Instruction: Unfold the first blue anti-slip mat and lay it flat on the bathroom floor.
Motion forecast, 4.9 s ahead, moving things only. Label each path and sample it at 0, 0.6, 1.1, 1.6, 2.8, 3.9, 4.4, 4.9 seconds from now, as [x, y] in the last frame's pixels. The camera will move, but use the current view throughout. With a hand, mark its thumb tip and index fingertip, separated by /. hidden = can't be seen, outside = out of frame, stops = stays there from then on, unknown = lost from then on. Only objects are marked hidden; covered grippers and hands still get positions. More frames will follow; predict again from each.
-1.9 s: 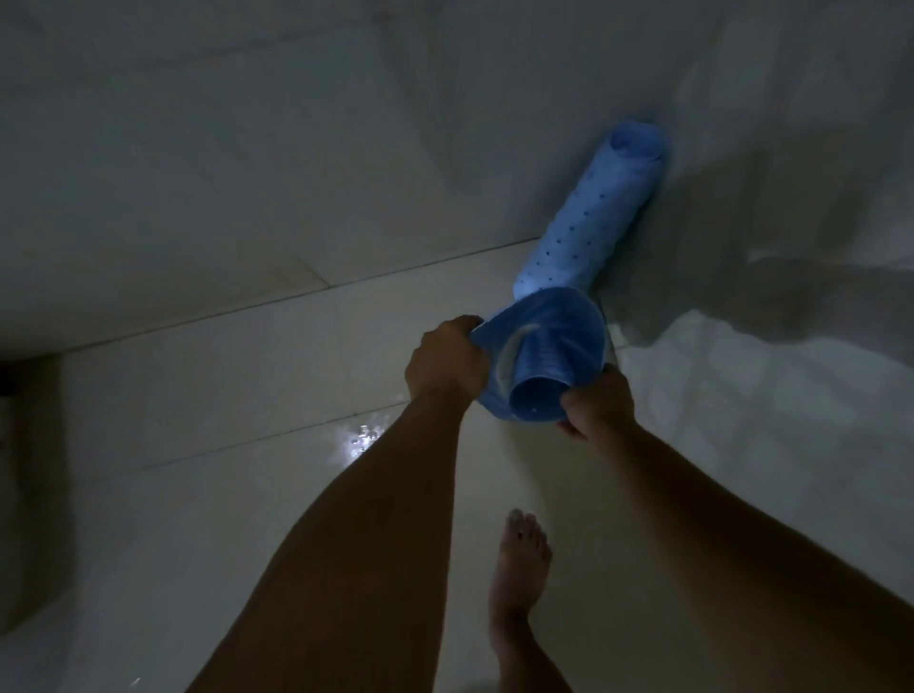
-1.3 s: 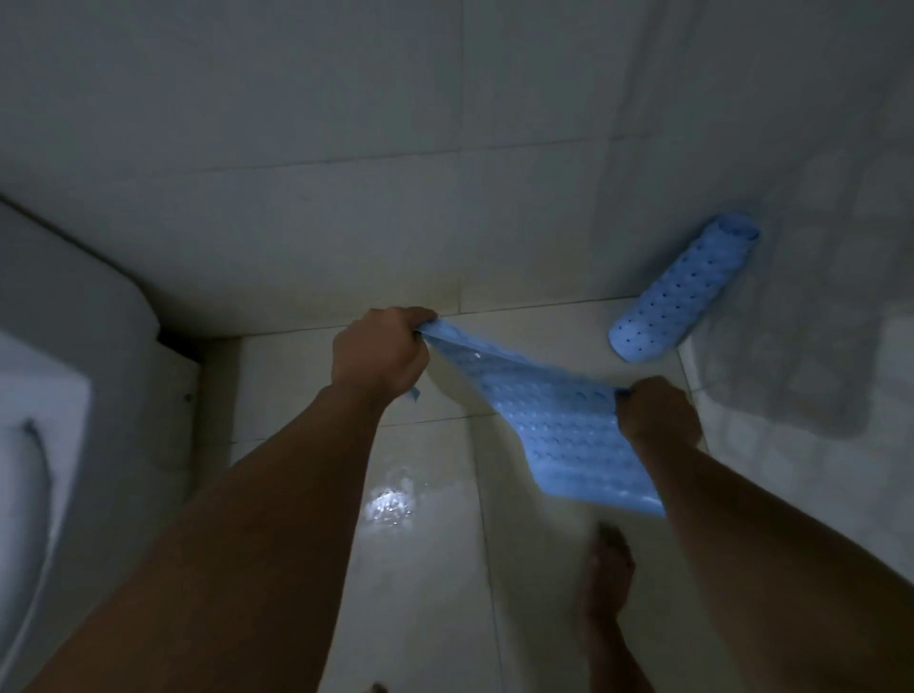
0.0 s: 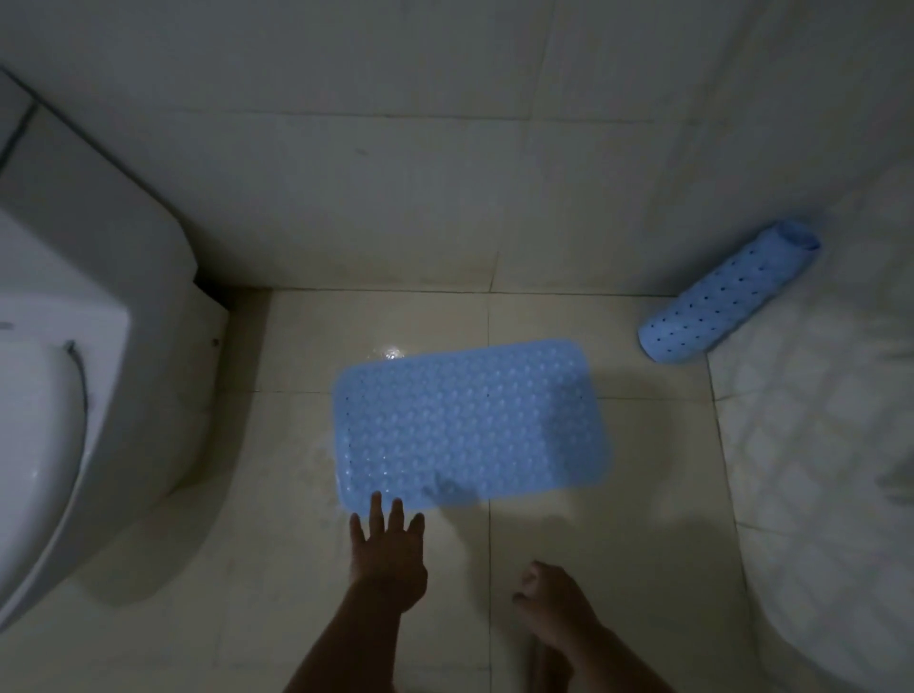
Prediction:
left hand: [413, 556]/[414, 505] [407, 451]/[388, 418] [410, 412]/[388, 382] [411, 407]/[388, 377] [374, 378]/[372, 359] [463, 387]/[444, 358] [447, 368]/[444, 349] [441, 368]/[436, 352]
right hand: [515, 599]/[523, 600] [467, 435]/[482, 418] [465, 402]/[492, 379] [470, 394]/[495, 375] [384, 383]/[398, 356] [476, 359]/[482, 347] [456, 376]/[468, 353] [460, 369]/[468, 354]

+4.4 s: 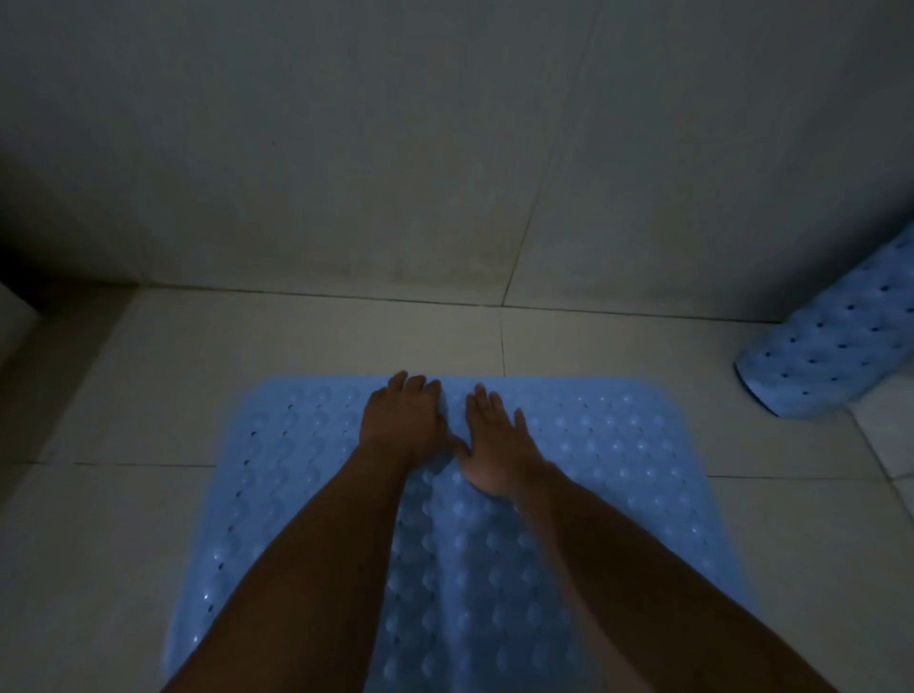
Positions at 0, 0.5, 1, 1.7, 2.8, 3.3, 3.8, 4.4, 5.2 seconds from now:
left hand: [437, 415]/[431, 382] [427, 413]/[417, 389] [570, 461]/[534, 400] [540, 419]/[525, 387] [640, 429]/[623, 405] [607, 438]/[597, 414] [579, 426]/[572, 396] [575, 461]/[567, 423] [578, 448]/[568, 410]
right hand: [454, 433]/[473, 393] [462, 419]/[473, 396] [587, 400]/[581, 397] [548, 440]/[573, 400] [688, 430]/[675, 414] [616, 464]/[647, 422] [614, 432]/[631, 408] [613, 455]/[608, 431] [603, 394]/[604, 405]

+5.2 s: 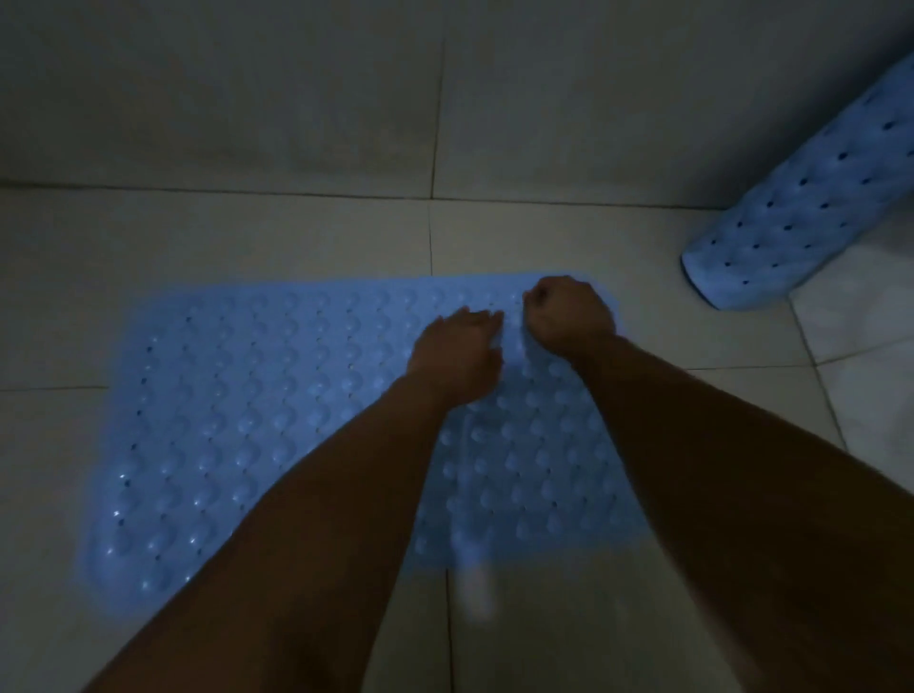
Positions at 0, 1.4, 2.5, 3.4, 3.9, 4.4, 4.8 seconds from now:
left hand: [501, 346]/[496, 308] [489, 400]/[455, 342] [305, 350]/[302, 310] [300, 352]/[311, 339] [206, 383]/[207, 351] [308, 384]/[275, 331] [323, 399]/[281, 339]
right hand: [531, 288]/[535, 301] [488, 312]/[487, 310] [357, 338]/[370, 353] [339, 327]/[339, 320] [245, 422]/[297, 356] [287, 300]/[306, 313] [314, 320]/[323, 322]

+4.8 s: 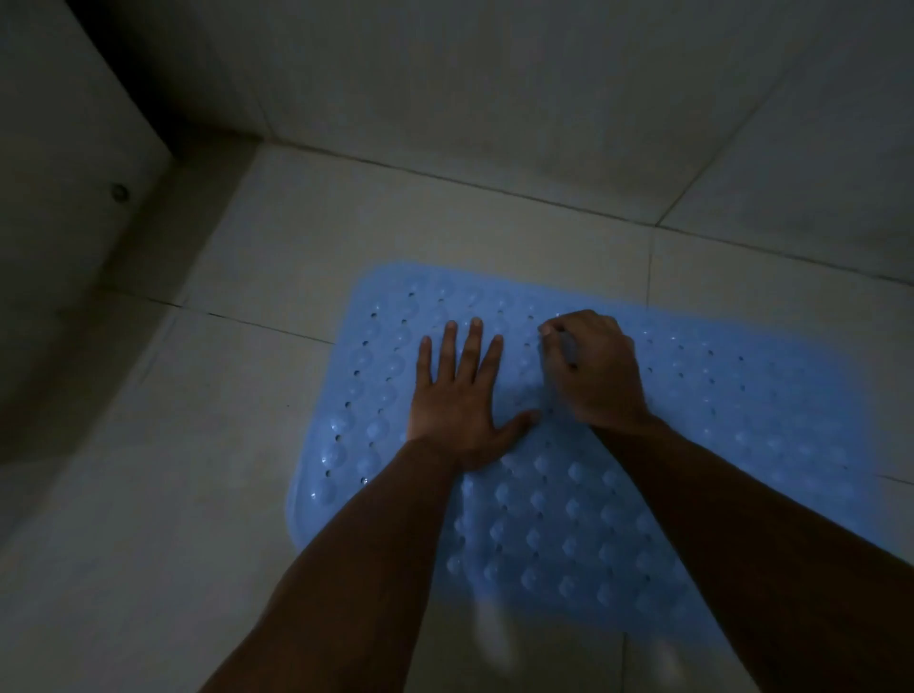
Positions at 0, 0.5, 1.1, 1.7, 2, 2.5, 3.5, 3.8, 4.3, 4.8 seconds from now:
left hand: [531, 410]/[494, 337] [383, 336]/[387, 316] [443, 364]/[427, 317] [432, 342]/[420, 311] [320, 335]/[325, 306] [294, 365]/[303, 331] [390, 401]/[396, 374] [397, 395]/[401, 366] [436, 408]/[438, 377] [596, 482]/[558, 409]
right hand: [551, 328]/[549, 331] [394, 391]/[441, 333] [453, 308]/[453, 296] [486, 330]/[473, 325] [336, 407]/[369, 360] [330, 403]/[368, 356] [455, 422]/[466, 384] [400, 467]/[461, 398] [516, 369]/[500, 362] [628, 379]/[614, 369]

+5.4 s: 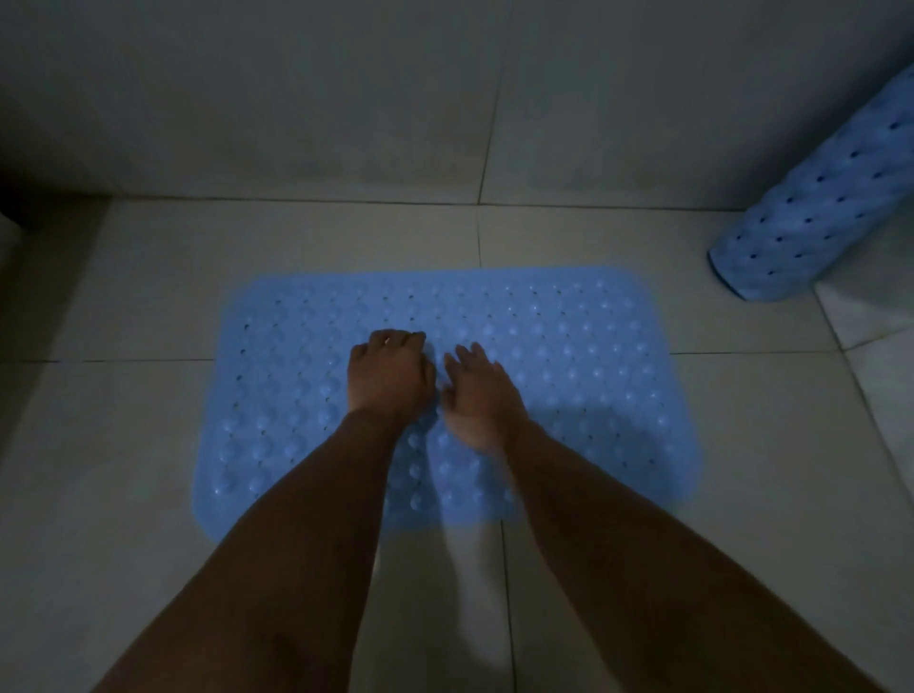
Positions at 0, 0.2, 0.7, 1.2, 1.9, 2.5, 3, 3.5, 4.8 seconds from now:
left hand: [420, 362]/[415, 341] [414, 373]/[407, 347] [432, 364]/[421, 339] [568, 420]/[538, 366] [533, 366]/[526, 343] [655, 413]/[638, 367] [658, 389]/[646, 360] [596, 399]/[593, 369] [485, 410]/[487, 385]
right hand: [444, 384]/[449, 360] [432, 413]/[456, 370] [475, 342]/[472, 349] [575, 333]/[568, 327] [548, 403]/[568, 363] [690, 333]/[671, 326] [673, 369]/[659, 362] [625, 430]/[654, 391] [509, 435]/[521, 398]

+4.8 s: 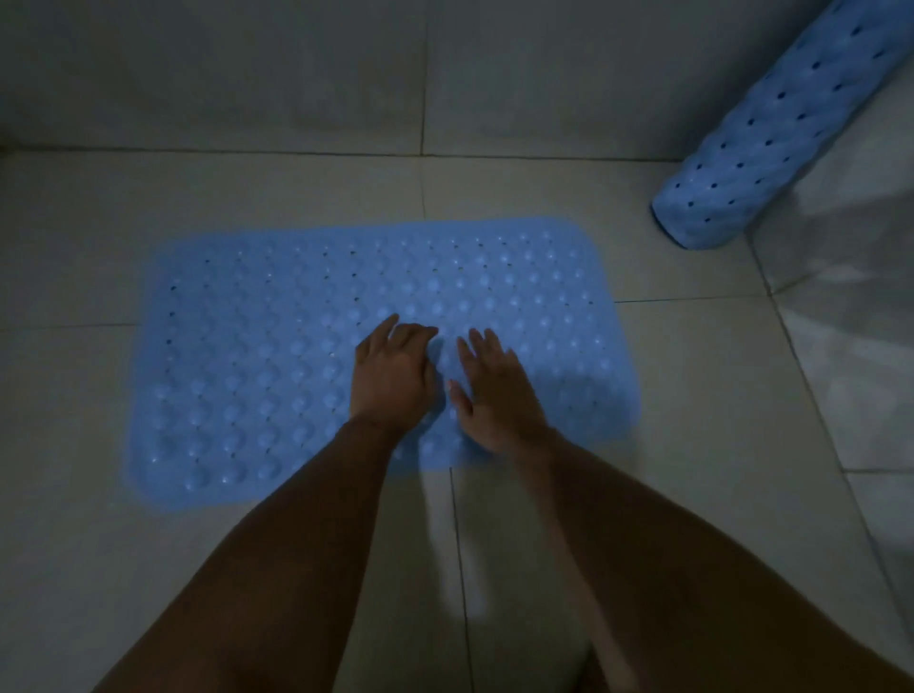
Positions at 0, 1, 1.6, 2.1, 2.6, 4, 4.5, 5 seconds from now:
left hand: [425, 360]/[429, 337] [461, 414]/[445, 364] [364, 382]/[372, 358] [279, 401]/[281, 371] [353, 424]/[338, 382] [181, 397]/[183, 367] [249, 409]/[213, 361] [445, 177]/[433, 150]
right hand: [453, 385]/[466, 350] [461, 309]/[462, 313] [410, 342]/[407, 333] [326, 425]/[352, 371] [350, 357]/[353, 353] [235, 385]/[254, 382] [291, 351]/[293, 350] [581, 101]/[589, 85]

